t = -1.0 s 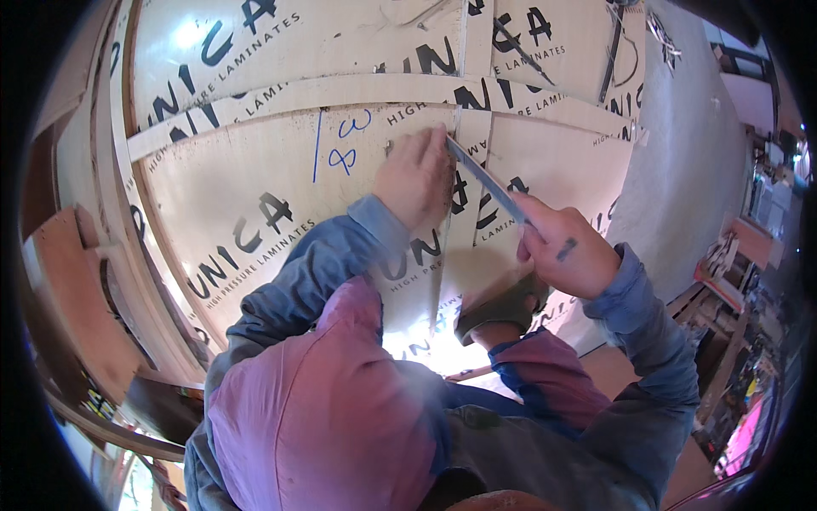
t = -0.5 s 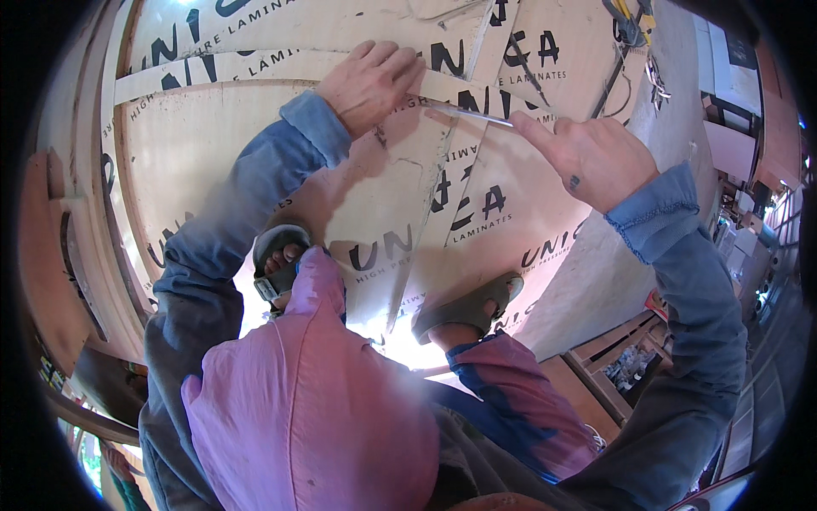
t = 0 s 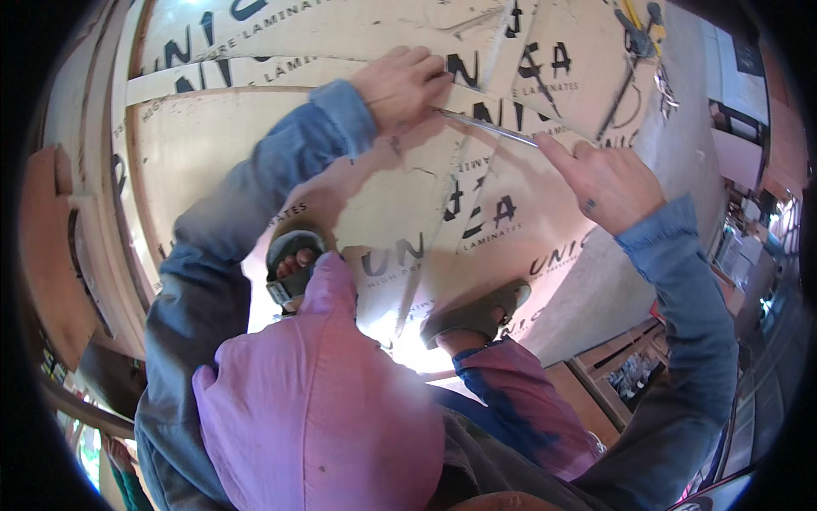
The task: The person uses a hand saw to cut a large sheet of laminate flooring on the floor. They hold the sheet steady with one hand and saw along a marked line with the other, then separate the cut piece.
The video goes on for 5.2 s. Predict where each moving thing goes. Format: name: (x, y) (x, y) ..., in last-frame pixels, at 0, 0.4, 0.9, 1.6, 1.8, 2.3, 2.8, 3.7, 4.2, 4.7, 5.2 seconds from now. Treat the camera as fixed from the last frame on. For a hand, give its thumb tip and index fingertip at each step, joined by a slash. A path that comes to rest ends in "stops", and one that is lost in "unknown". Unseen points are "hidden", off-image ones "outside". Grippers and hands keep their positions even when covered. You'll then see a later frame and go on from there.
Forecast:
flat steel ruler-like blade: (513, 135) (531, 138) (536, 141) (527, 159) (531, 150) (535, 141) (563, 144) (484, 229) (464, 231) (459, 232) (445, 228)
shorter printed laminate strip: (370, 77) (381, 80) (381, 75) (384, 77) (381, 77) (383, 83) (388, 80) (436, 99) (463, 109) (463, 117) (458, 100)
left hand: (433, 117)/(445, 80) (443, 118)/(444, 83) (449, 116)/(447, 80) (451, 132)/(454, 81) (455, 145)/(456, 81) (457, 138)/(457, 94) (458, 121)/(459, 89) (459, 118)/(516, 125) (464, 153)/(472, 151) (470, 156)/(479, 151) (456, 154)/(490, 159)
right hand: (583, 174)/(549, 135) (581, 164)/(564, 143) (581, 166)/(566, 147) (576, 194)/(551, 156) (589, 173)/(555, 132) (582, 144)/(573, 126) (598, 152)/(599, 146) (482, 253)/(486, 236) (454, 280)/(470, 251) (447, 272)/(462, 248) (435, 257)/(445, 247)

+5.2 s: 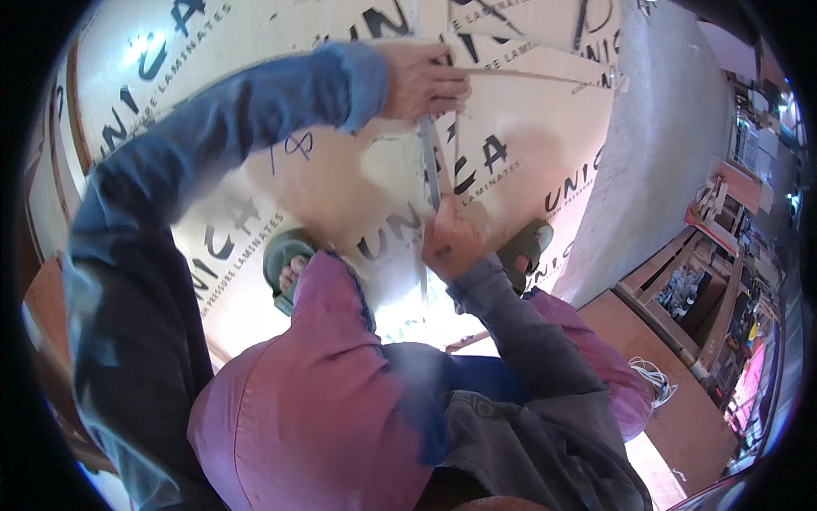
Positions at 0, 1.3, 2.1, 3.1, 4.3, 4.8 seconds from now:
flat steel ruler-like blade: (434, 189) (646, 160) (578, 152) (582, 158) (527, 116) (523, 131)
shorter printed laminate strip: (396, 54) (379, 54) (388, 55) (392, 52) (419, 55) (381, 54)
long printed laminate strip: (444, 128) (444, 128) (444, 128) (438, 94) (434, 0) (434, 0)
left hand: (419, 109)/(457, 102) (377, 192)/(393, 153) (389, 69)/(402, 39) (397, 120)/(421, 79) (385, 43)/(375, 42) (425, 57)/(389, 27)
right hand: (431, 223)/(440, 209) (661, 126)/(636, 98) (593, 101)/(575, 91) (595, 102)/(576, 96) (520, 118)/(521, 113) (514, 133)/(524, 96)

